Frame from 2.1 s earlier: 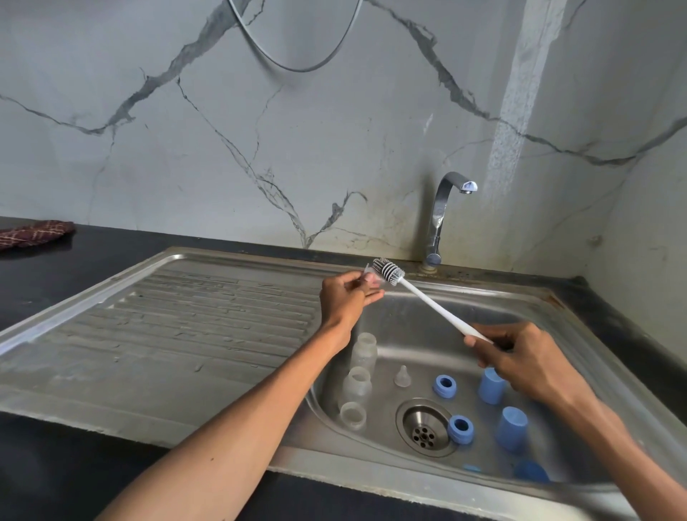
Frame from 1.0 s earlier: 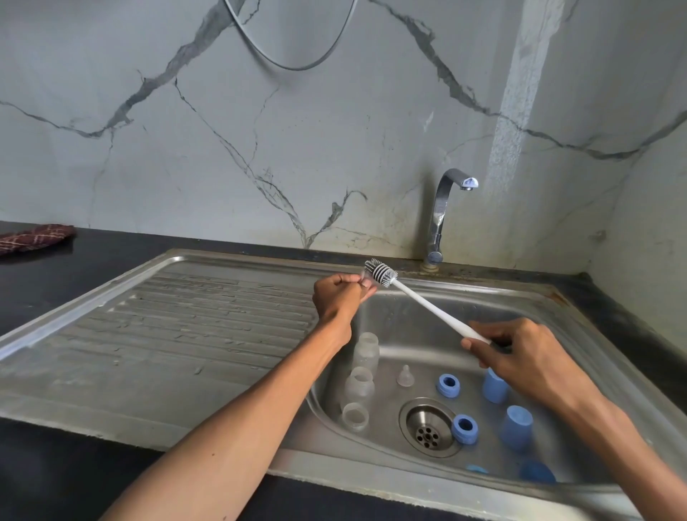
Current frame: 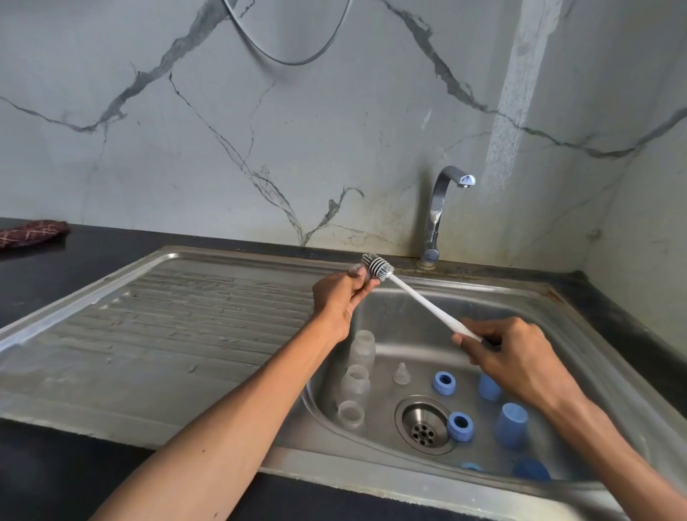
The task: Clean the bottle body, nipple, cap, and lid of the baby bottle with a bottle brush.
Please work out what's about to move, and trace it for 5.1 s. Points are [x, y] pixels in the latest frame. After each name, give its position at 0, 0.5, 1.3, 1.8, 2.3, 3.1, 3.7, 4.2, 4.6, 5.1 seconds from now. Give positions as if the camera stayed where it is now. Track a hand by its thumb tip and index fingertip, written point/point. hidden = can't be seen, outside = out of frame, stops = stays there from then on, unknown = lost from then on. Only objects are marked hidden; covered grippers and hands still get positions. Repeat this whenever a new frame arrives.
clear bottle nipple: [360, 273] [352, 274] [386, 274] [382, 277] [369, 279] [369, 276] [363, 273] [374, 275] [379, 284] [392, 288]
left hand: [367, 281]/[366, 274] [359, 279]/[360, 273] [385, 286]/[392, 280] [380, 282]/[381, 275] [361, 288]/[372, 280] [367, 280]/[370, 267] [359, 268]/[371, 271] [374, 281]/[376, 275] [381, 289]/[382, 284] [391, 297]/[392, 290]

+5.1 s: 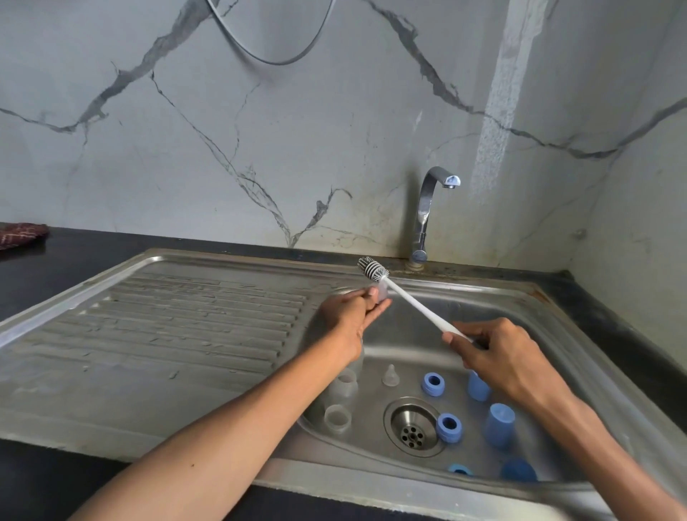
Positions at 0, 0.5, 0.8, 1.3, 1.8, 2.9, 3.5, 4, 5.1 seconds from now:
white bottle brush with striped head: [428, 314] [425, 320] [441, 312] [451, 313] [446, 316] [454, 312] [465, 324] [467, 334] [461, 333]
clear bottle nipple: [379, 290] [348, 275] [385, 288] [382, 312] [395, 385] [386, 417] stops
blue bottle screw ring: [449, 428] [449, 428] [449, 428] [449, 428] [449, 428] [449, 428] [440, 378] [364, 314] [370, 300]
left hand: [378, 299]/[379, 292] [352, 290]/[350, 285] [386, 298]/[384, 283] [386, 308]/[388, 311] [390, 379]/[392, 383] [440, 428]/[455, 402] [442, 391]/[447, 368] [367, 313]/[370, 312] [370, 297]/[376, 293]
right hand: [447, 330]/[444, 319] [443, 336]/[441, 333] [456, 326]/[453, 321] [466, 326]/[465, 323] [463, 329]/[460, 326] [471, 324]/[469, 320] [482, 337]/[478, 339] [497, 347]/[486, 346] [494, 350]/[481, 330]

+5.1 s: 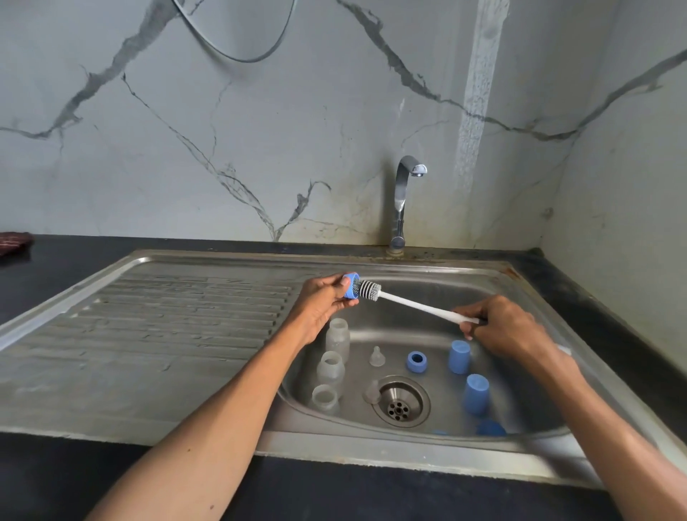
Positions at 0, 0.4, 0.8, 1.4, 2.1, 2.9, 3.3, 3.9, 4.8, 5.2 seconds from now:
white bottle brush with striped head: [434, 310] [435, 307] [428, 302] [412, 298] [412, 304] [409, 291] [410, 292] [408, 295] [402, 310] [406, 299]
blue bottle screw ring: [350, 286] [351, 288] [336, 278] [344, 273] [336, 272] [348, 268] [347, 273] [333, 270] [319, 268] [313, 269]
left hand: [349, 283]/[356, 279] [351, 289]/[356, 278] [338, 276]/[338, 274] [344, 276]/[344, 269] [331, 267]/[332, 262] [343, 266]/[349, 267] [346, 270]/[348, 266] [339, 271]/[336, 263] [323, 261]/[325, 265] [309, 258]/[317, 264]
right hand: [463, 324]/[451, 307] [462, 316]/[452, 303] [454, 314]/[441, 307] [434, 312]/[426, 315] [434, 319]/[424, 309] [430, 311]/[420, 301] [432, 309]/[424, 295] [429, 313]/[425, 294] [424, 325]/[416, 308] [427, 315]/[420, 299]

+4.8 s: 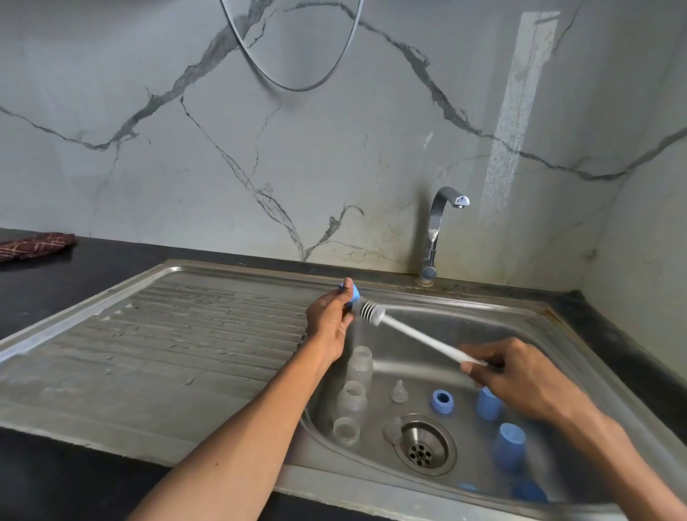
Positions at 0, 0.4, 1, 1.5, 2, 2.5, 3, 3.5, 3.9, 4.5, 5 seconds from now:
white bottle brush with striped head: [437, 345] [441, 334] [437, 330] [441, 328] [442, 330] [447, 328] [448, 326] [448, 327] [449, 325] [444, 326] [435, 341]
blue bottle screw ring: [350, 293] [344, 293] [371, 297] [374, 292] [368, 292] [368, 287] [372, 290] [372, 291] [385, 293] [380, 298] [352, 285]
left hand: [355, 286]/[356, 290] [341, 281]/[348, 289] [371, 289]/[372, 293] [374, 287]/[376, 289] [367, 283]/[371, 287] [369, 284]/[370, 283] [380, 292]/[379, 285] [376, 295]/[381, 292] [385, 298]/[392, 297] [378, 301]/[385, 299] [349, 285]/[356, 281]
right hand: [461, 364]/[452, 345] [465, 354]/[457, 335] [460, 350]/[453, 330] [462, 346]/[452, 334] [463, 350]/[455, 332] [467, 346]/[458, 330] [469, 344]/[461, 330] [467, 344]/[462, 329] [469, 345]/[464, 328] [465, 344]/[456, 330] [456, 359]/[450, 344]

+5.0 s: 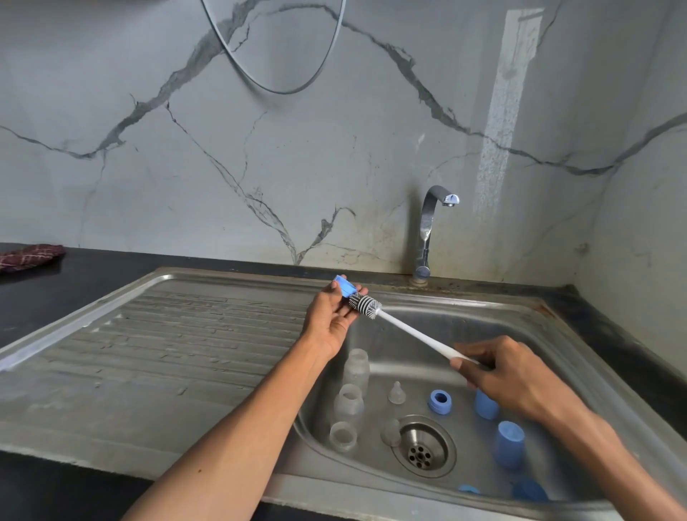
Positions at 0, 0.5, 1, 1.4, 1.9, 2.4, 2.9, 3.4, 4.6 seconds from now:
white bottle brush with striped head: [429, 341] [442, 332] [440, 326] stops
blue bottle screw ring: [345, 287] [374, 297] [385, 301] [365, 291] [374, 293] [366, 289] [378, 294] [372, 291] [376, 298]
left hand: [342, 287]/[348, 283] [373, 300]/[375, 290] [382, 303]/[391, 304] [366, 292]/[371, 292] [374, 296]/[382, 294] [366, 288]/[374, 286] [378, 294]/[385, 292] [372, 292]/[380, 292] [369, 299]/[382, 300]
right hand: [451, 359]/[444, 343] [461, 348]/[453, 333] [458, 345]/[453, 329] [460, 345]/[456, 322] [462, 344]/[458, 324] [462, 346]/[455, 325] [459, 344]/[452, 326] [465, 345]/[458, 326] [463, 348]/[455, 327]

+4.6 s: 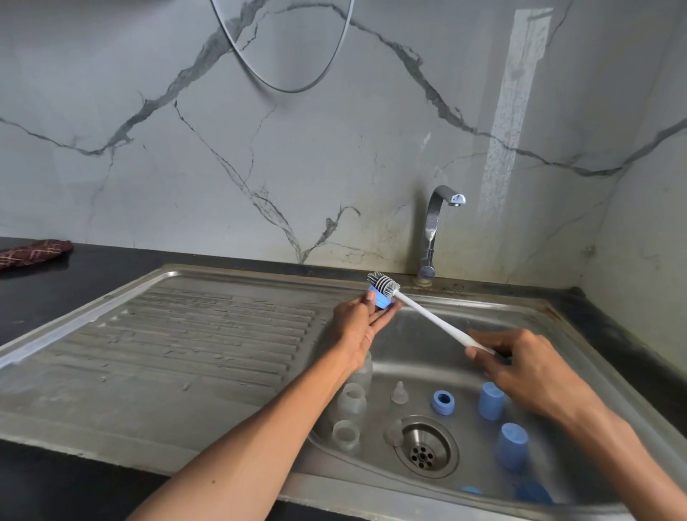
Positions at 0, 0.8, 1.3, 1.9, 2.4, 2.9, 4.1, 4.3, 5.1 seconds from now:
white bottle brush with striped head: [444, 325] [441, 328] [448, 335] [447, 330] [451, 330] [467, 323] [486, 356] stops
blue bottle screw ring: [380, 298] [370, 293] [370, 294] [370, 290] [371, 293] [383, 315] [459, 441] [461, 443] [463, 456]
left hand: [374, 298]/[386, 299] [367, 295]/[379, 295] [367, 297]/[370, 289] [368, 297]/[370, 281] [367, 300]/[370, 283] [380, 324]/[385, 306] [457, 452]/[458, 425] [456, 454]/[458, 430] [512, 456]/[533, 430]
right hand: [468, 348]/[460, 327] [463, 351]/[457, 330] [469, 353]/[463, 333] [471, 350]/[461, 335] [476, 348]/[464, 337] [488, 341]/[480, 335] [501, 366]/[497, 362] stops

